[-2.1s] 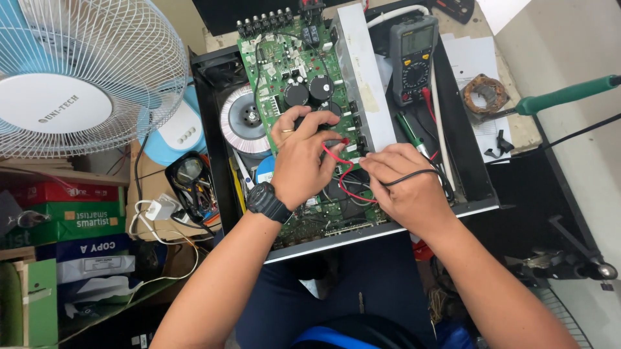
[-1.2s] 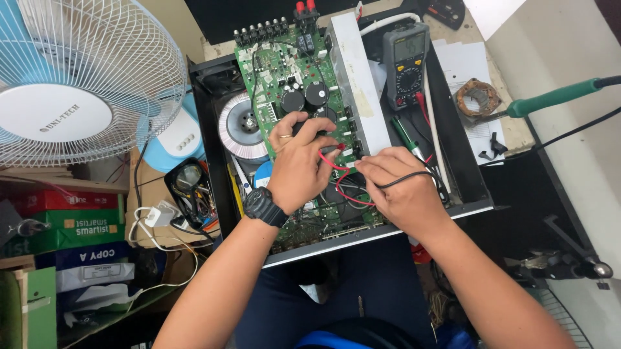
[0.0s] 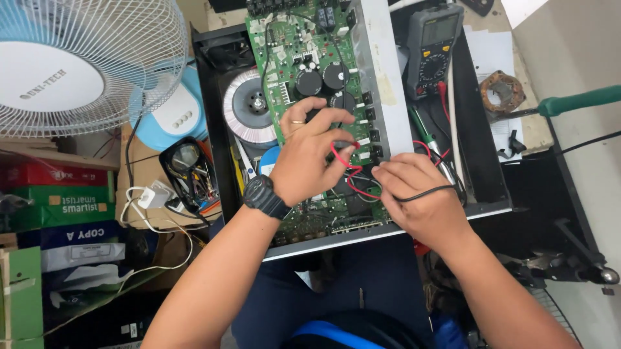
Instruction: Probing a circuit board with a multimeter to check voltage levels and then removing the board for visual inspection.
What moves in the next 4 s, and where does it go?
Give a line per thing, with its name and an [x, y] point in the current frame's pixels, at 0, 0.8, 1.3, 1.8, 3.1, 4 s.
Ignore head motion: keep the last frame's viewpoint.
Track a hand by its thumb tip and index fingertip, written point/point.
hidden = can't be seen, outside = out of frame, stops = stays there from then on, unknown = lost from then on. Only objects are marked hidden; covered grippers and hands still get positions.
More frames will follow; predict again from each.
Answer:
black multimeter probe: [380, 182] [383, 181] [382, 181] [382, 180] [402, 183] [399, 176]
right hand: [383, 176]/[374, 173] [386, 177]/[377, 170] [385, 177]/[377, 172] [385, 178]/[376, 172] [397, 173]/[388, 172] [393, 171]/[387, 169]

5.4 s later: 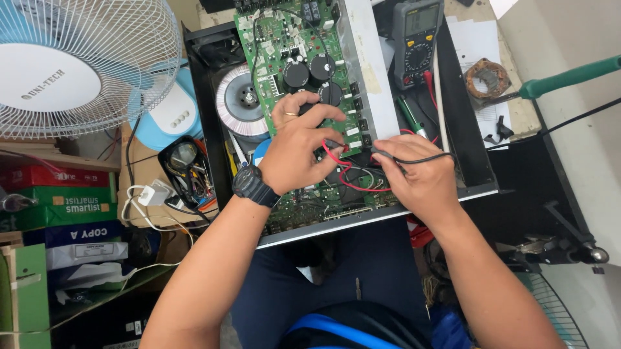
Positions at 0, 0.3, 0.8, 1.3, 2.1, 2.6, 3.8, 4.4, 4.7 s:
black multimeter probe: [382, 153] [383, 153] [384, 154] [377, 161] stops
right hand: [379, 151]/[373, 147] [378, 151]/[372, 147] [377, 151]/[373, 148] [375, 156]/[368, 156] [374, 159]/[368, 157] [370, 160]/[363, 159] [374, 158]/[368, 156] stops

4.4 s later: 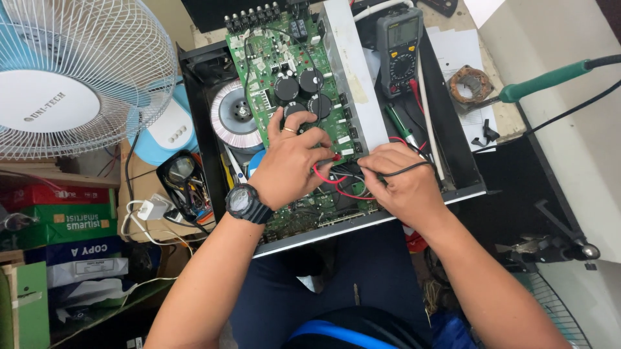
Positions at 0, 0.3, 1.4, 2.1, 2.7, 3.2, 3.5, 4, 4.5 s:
black multimeter probe: [367, 170] [367, 169] [366, 167] [437, 125] hidden hidden hidden hidden hidden
gray digital multimeter: [400, 54] [400, 54] [400, 54] [400, 54] [399, 53] [391, 53] [390, 51] [380, 55] [381, 56]
right hand: [364, 164]/[360, 164] [364, 164]/[360, 164] [362, 162]/[359, 163] [458, 100]/[432, 118] [401, 74]/[408, 63] [399, 68]/[404, 64] [395, 76]/[403, 60] [378, 78]/[387, 69] [383, 81]/[382, 70]

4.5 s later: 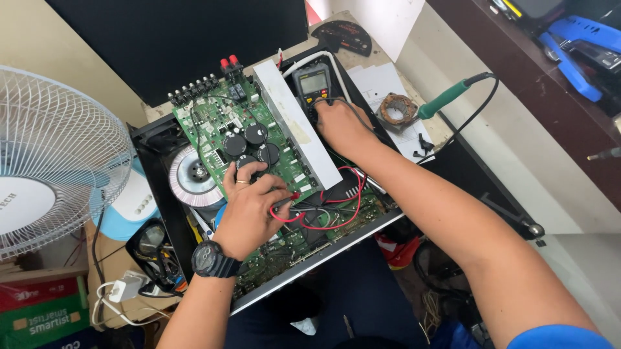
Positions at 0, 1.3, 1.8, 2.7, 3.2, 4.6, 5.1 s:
black multimeter probe: hidden [340, 170] [329, 198] stops
right hand: [324, 118]/[322, 109] [336, 169]/[336, 166] [326, 203]/[317, 196] stops

